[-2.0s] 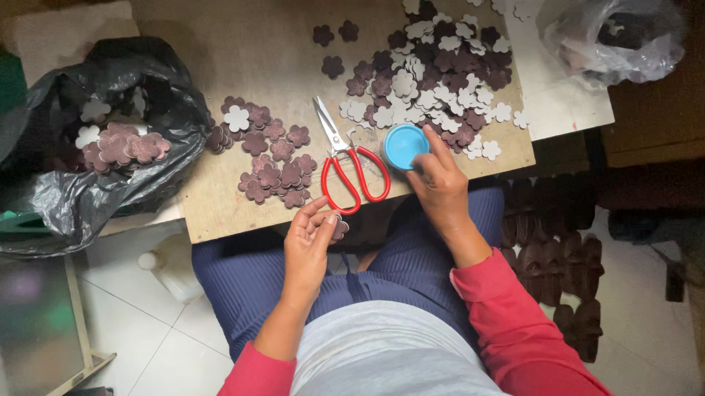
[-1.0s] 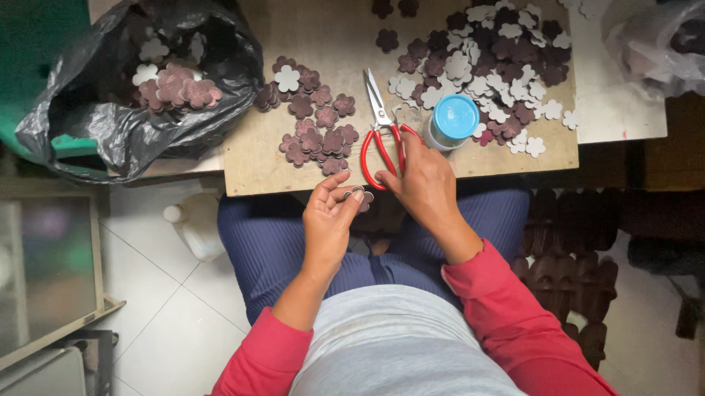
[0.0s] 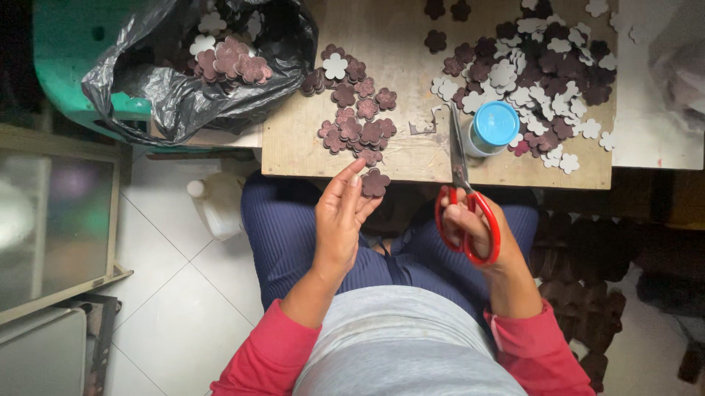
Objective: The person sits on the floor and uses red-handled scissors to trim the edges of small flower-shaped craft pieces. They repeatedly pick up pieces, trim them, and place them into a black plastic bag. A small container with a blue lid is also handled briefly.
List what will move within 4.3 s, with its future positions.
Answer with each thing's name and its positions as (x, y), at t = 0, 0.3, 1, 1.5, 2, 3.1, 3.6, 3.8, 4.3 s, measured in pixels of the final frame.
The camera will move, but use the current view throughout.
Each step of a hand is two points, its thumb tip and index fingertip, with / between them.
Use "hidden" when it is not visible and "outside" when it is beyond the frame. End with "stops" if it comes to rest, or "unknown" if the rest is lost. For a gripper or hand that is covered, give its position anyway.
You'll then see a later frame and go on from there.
red-handled scissors: (462, 187) (445, 228) (436, 239) (439, 242) (440, 244) (444, 239) (440, 241) stops
brown flower-shaped piece: (374, 183) (389, 198) (413, 212) (414, 209) (412, 210) (414, 203) (417, 209) (418, 210) (418, 215)
left hand: (358, 181)/(363, 160) (388, 198)/(381, 171) (412, 208)/(405, 184) (416, 207)/(406, 182) (416, 209)/(406, 183) (415, 204)/(400, 176) (420, 208)/(404, 181) (420, 210)/(402, 184) (421, 214)/(406, 189)
right hand: (455, 207)/(448, 208) (446, 245)/(422, 222) (434, 260)/(431, 244) (435, 261)/(438, 251) (435, 261)/(447, 257) (449, 254)/(437, 249) (439, 257)/(434, 247) (440, 258)/(432, 243) (439, 261)/(434, 250)

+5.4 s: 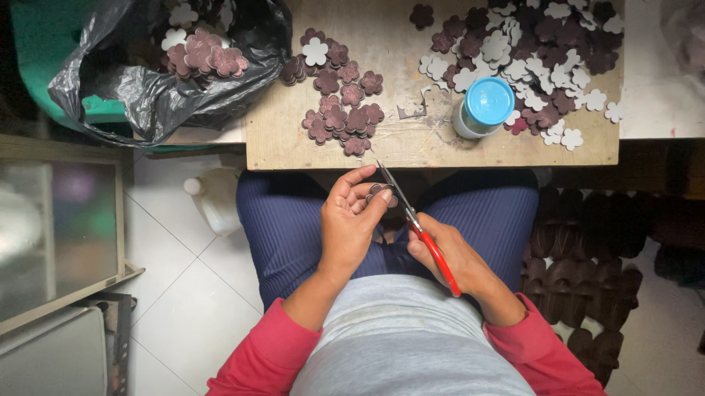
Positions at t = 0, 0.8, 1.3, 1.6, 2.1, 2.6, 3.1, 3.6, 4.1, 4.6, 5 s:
red-handled scissors: (418, 228) (430, 214) (429, 192) (417, 211) (416, 207) (418, 206) (419, 202) (433, 179) (428, 129) (420, 99) (417, 94)
brown flower-shaped piece: (382, 196) (373, 188) (355, 177) (349, 170) (350, 175) (354, 171) (356, 169) (356, 164) (345, 155) (329, 145) (301, 127)
left hand: (385, 193)/(374, 168) (374, 186)/(361, 162) (354, 174)/(341, 150) (350, 168)/(339, 144) (356, 173)/(346, 145) (360, 168)/(350, 141) (362, 165)/(352, 138) (353, 161)/(345, 139) (322, 151)/(332, 134) (326, 146)/(316, 125) (299, 123)/(289, 107)
right hand: (406, 243)/(417, 240) (414, 223)/(432, 229) (407, 206)/(427, 193) (395, 232)/(428, 213) (389, 227)/(429, 202) (395, 225)/(433, 202) (400, 217)/(440, 200) (412, 184)/(447, 184) (409, 135)/(446, 138) (398, 107)/(428, 97) (389, 120)/(407, 76)

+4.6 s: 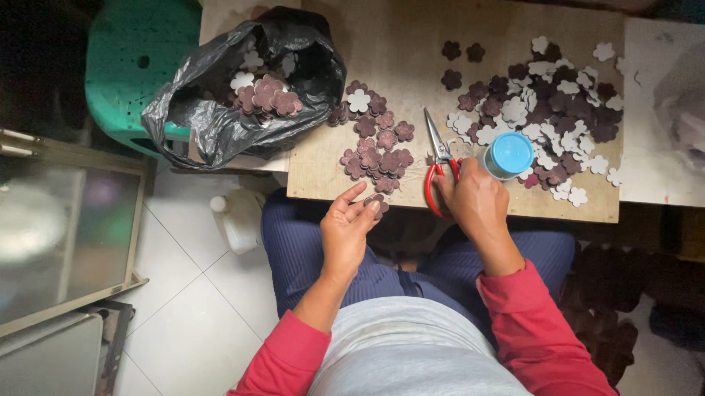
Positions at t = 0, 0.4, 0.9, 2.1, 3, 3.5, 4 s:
brown flower-shaped piece: (376, 205) (353, 186) (276, 94) hidden hidden hidden hidden
brown flower-shaped piece: hidden hidden hidden (407, 167) (449, 202) (456, 187) (444, 191)
left hand: (374, 205)/(364, 185) (352, 184)/(343, 168) (284, 104)/(259, 82) (375, 162)/(366, 153) (447, 213)/(443, 186) (452, 192)/(448, 175) (439, 188)/(433, 174)
right hand: (437, 177)/(464, 172) (433, 191)/(454, 160) (425, 197)/(444, 163) (404, 192)/(412, 156) (463, 195)/(467, 162) (468, 201)/(476, 159) (491, 184)/(476, 158)

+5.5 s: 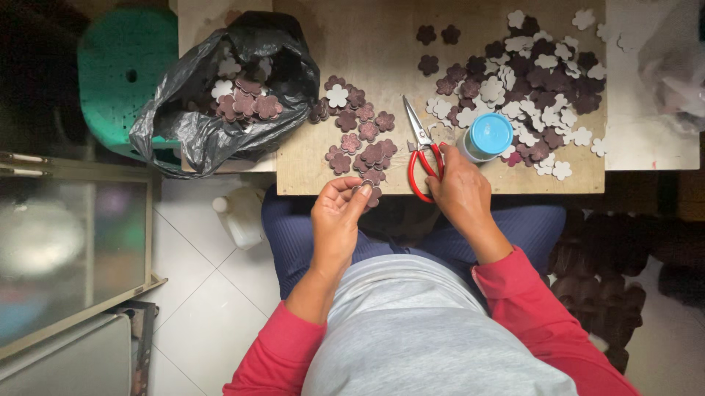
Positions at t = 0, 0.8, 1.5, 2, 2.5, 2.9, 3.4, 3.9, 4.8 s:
brown flower-shaped piece: hidden hidden (405, 169) (398, 182) (405, 192) (408, 190) (391, 197) hidden hidden
left hand: (365, 189)/(360, 180) (268, 130)/(224, 114) (369, 163)/(367, 148) (392, 178)/(383, 158) (399, 189)/(391, 168) (407, 198)/(390, 168) (392, 207)/(380, 181) (247, 112)/(205, 93) (359, 173)/(349, 157)
right hand: (429, 177)/(443, 149) (366, 161)/(365, 129) (402, 167)/(408, 139) (431, 168)/(426, 147) (414, 187)/(420, 155) (418, 185)/(425, 155) (398, 197)/(402, 163) (379, 161)/(389, 129) (376, 156)/(389, 115)

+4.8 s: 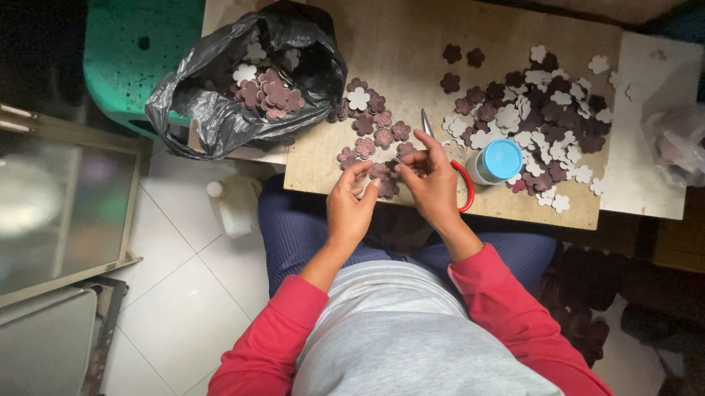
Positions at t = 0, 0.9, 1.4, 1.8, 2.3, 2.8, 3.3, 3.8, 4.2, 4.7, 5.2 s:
red-handled scissors: (436, 156) (436, 156) (436, 156) (438, 165) (445, 224) (434, 240) (436, 241) (437, 240) (447, 223) (447, 188) (440, 164)
brown flower-shaped piece: (394, 168) (424, 195) (408, 192) (397, 185) (396, 197) (396, 198) (398, 201) (395, 202) (388, 183) (381, 179) (367, 178)
left hand: (376, 182)/(368, 164) (413, 191)/(405, 179) (407, 187)/(401, 178) (388, 181)/(386, 170) (401, 195)/(390, 173) (406, 200)/(397, 174) (406, 205)/(399, 176) (403, 206)/(396, 176) (378, 183)/(377, 164) (356, 175)/(368, 158) (339, 175)/(352, 156)
right hand: (395, 167)/(415, 129) (434, 199)/(446, 162) (438, 197)/(452, 166) (446, 193)/(466, 184) (446, 249)/(451, 224) (433, 271)/(465, 241) (437, 269)/(468, 245) (441, 263)/(469, 245) (446, 236)/(466, 239) (448, 201)/(470, 202) (434, 181)/(460, 166)

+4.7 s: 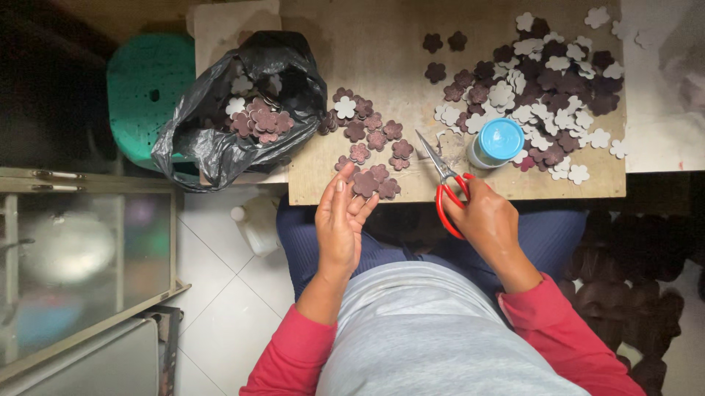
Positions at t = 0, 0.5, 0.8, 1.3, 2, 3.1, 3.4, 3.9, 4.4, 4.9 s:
red-handled scissors: (448, 178) (435, 156) (435, 155) (439, 159) (430, 232) (434, 240) (433, 240) (435, 237) stops
brown flower-shaped piece: (365, 184) (351, 185) (347, 190) (365, 195) (391, 196) (398, 202) (399, 203) (399, 200) (397, 197) (391, 198)
left hand: (338, 184)/(350, 165) (322, 187)/(335, 166) (354, 192)/(332, 161) (367, 196)/(361, 178) (389, 199)/(386, 179) (393, 203)/(391, 186) (398, 202)/(394, 188) (400, 198)/(395, 185) (395, 197)/(393, 182) (389, 199)/(387, 180)
right hand: (442, 193)/(467, 190) (426, 176)/(450, 155) (426, 177)/(451, 157) (430, 174)/(456, 165) (429, 260)/(423, 244) (435, 269)/(425, 254) (425, 265)/(429, 253) (425, 261)/(433, 251) (427, 258)/(440, 252) (431, 260)/(448, 255)

